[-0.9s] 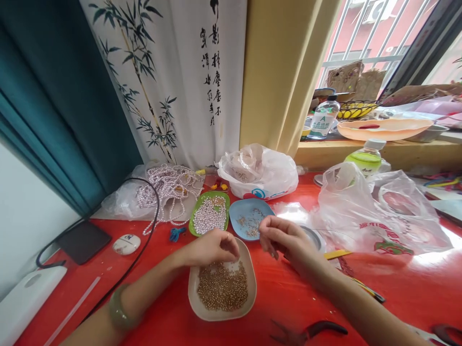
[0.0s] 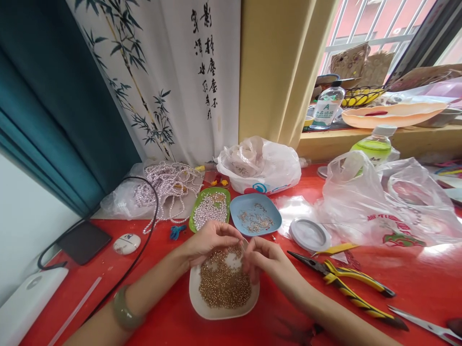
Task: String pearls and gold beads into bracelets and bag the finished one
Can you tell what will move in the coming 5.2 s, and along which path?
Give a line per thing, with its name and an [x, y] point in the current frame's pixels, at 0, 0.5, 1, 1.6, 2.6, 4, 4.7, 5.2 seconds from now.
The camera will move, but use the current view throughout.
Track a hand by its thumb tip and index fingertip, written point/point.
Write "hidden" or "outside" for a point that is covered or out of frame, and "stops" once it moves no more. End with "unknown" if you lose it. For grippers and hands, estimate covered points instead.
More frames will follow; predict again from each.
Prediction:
clear beading thread with beads: [245, 246] [243, 245] [242, 245] [239, 256] [238, 255] [244, 240] stops
left hand: [243, 242]/[243, 241] [243, 243]/[242, 240] [242, 246]/[241, 238] [212, 203]/[216, 204] [216, 199]/[221, 197] [242, 229]/[242, 224] [244, 233]/[244, 230] [241, 236]/[242, 231]
right hand: [246, 256]/[250, 261] [243, 250]/[249, 258] [240, 247]/[246, 257] [238, 258]/[244, 268] [238, 254]/[243, 266] [244, 243]/[248, 255] stops

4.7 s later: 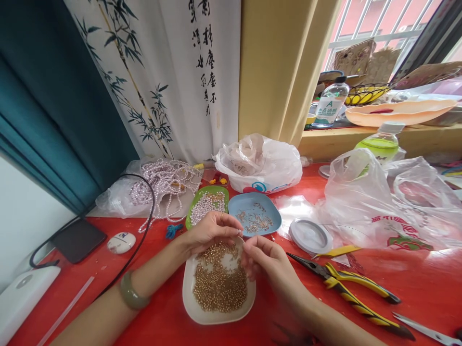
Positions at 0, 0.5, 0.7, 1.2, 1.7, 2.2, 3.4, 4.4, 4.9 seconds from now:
clear beading thread with beads: [243, 240] [242, 240] [238, 250] [234, 263] [237, 252] [236, 249] [238, 254] [240, 245] [236, 255]
left hand: [242, 234]/[241, 231] [238, 237]/[239, 231] [233, 219]/[234, 219] [238, 220]/[244, 224] [223, 238]/[226, 242] [225, 280]/[230, 283] [238, 217]/[242, 214] [232, 281]/[237, 283] [235, 251]/[238, 249]
right hand: [242, 242]/[246, 257] [243, 244]/[246, 257] [238, 251]/[243, 263] [233, 263]/[239, 275] [238, 254]/[241, 265] [237, 250]/[241, 262] [238, 254]/[241, 267] [241, 247]/[243, 258] [234, 258]/[241, 271]

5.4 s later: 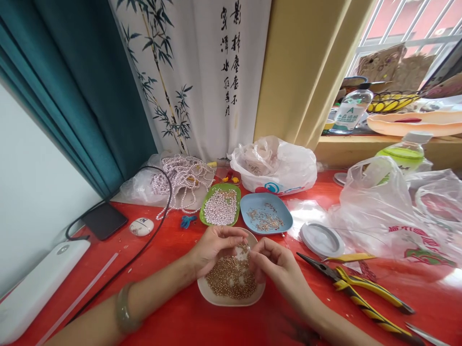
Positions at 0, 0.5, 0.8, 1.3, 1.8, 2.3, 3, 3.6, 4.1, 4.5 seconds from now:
left hand: [246, 240]/[247, 236] [248, 242]/[248, 238] [247, 242]/[249, 235] [226, 249]/[231, 249] [220, 245]/[227, 250] [217, 250]/[225, 256] [222, 250]/[229, 253] [223, 250]/[227, 256] [242, 244]/[242, 242] [231, 247]/[237, 249]

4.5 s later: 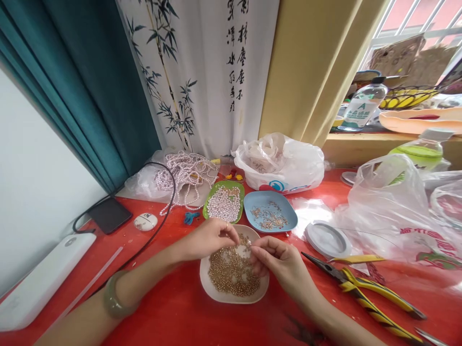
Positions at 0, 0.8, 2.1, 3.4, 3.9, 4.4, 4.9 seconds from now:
pale pink pearl: hidden hidden hidden [247, 224] [247, 224] [248, 227] [252, 236]
left hand: [234, 244]/[240, 246] [227, 246]/[231, 249] [222, 216]/[226, 220] [248, 224]/[248, 222] [249, 226]/[246, 224] [249, 228]/[246, 226] [254, 238]/[252, 230]

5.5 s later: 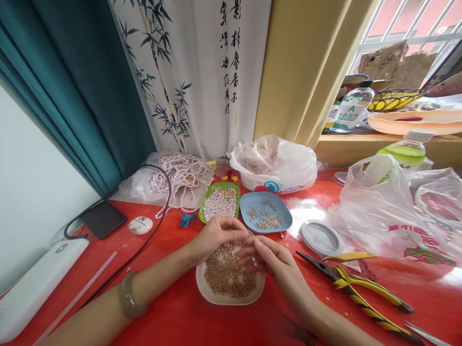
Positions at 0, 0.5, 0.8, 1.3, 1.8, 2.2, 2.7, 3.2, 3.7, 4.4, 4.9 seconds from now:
clear beading thread with beads: [253, 252] [255, 247] [283, 258] [310, 247] [304, 258] [297, 257] [298, 266] [285, 242] [271, 227] [269, 236] [268, 236]
left hand: [249, 235]/[248, 239] [248, 237]/[251, 238] [258, 248]/[264, 241] [299, 241]/[302, 240] [305, 251]/[306, 250] [298, 268]/[301, 251] [301, 264]/[304, 267] [286, 237]/[286, 238] [269, 222]/[268, 219] [270, 240]/[273, 237] [267, 236]/[265, 232]
right hand: [253, 239]/[244, 246] [258, 233]/[254, 242] [270, 221]/[267, 226] [355, 188]/[340, 188] [399, 169]/[392, 167] [375, 175]/[373, 172] [354, 180]/[351, 177] [306, 204]/[293, 202] [276, 233]/[272, 245] [271, 244]/[275, 262] [270, 241]/[285, 268]

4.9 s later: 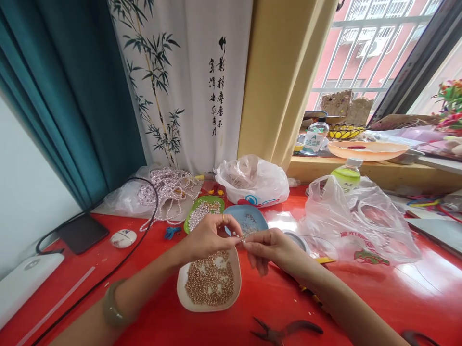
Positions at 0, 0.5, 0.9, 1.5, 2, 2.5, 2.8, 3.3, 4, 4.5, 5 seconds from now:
clear beading thread with beads: [240, 239] [239, 239] [241, 239] [242, 236] [242, 235] [241, 232] [241, 236] [252, 271] [254, 275] [248, 289] [244, 272]
left hand: [240, 240]/[239, 237] [239, 237]/[237, 234] [241, 237]/[238, 232] [243, 239]/[239, 231] [244, 237]/[242, 232] [241, 226]/[242, 227] [243, 229]/[243, 233] [257, 264]/[255, 269] [256, 267]/[258, 271] [253, 273]/[256, 277] [240, 252]/[245, 250]
right hand: [241, 243]/[252, 266] [240, 244]/[252, 264] [241, 243]/[253, 265] [242, 241]/[249, 260] [242, 240]/[249, 261] [243, 237]/[241, 251] [249, 227]/[241, 233] [275, 206]/[271, 209] [257, 246]/[258, 257] [279, 204]/[276, 211] [273, 211]/[272, 212]

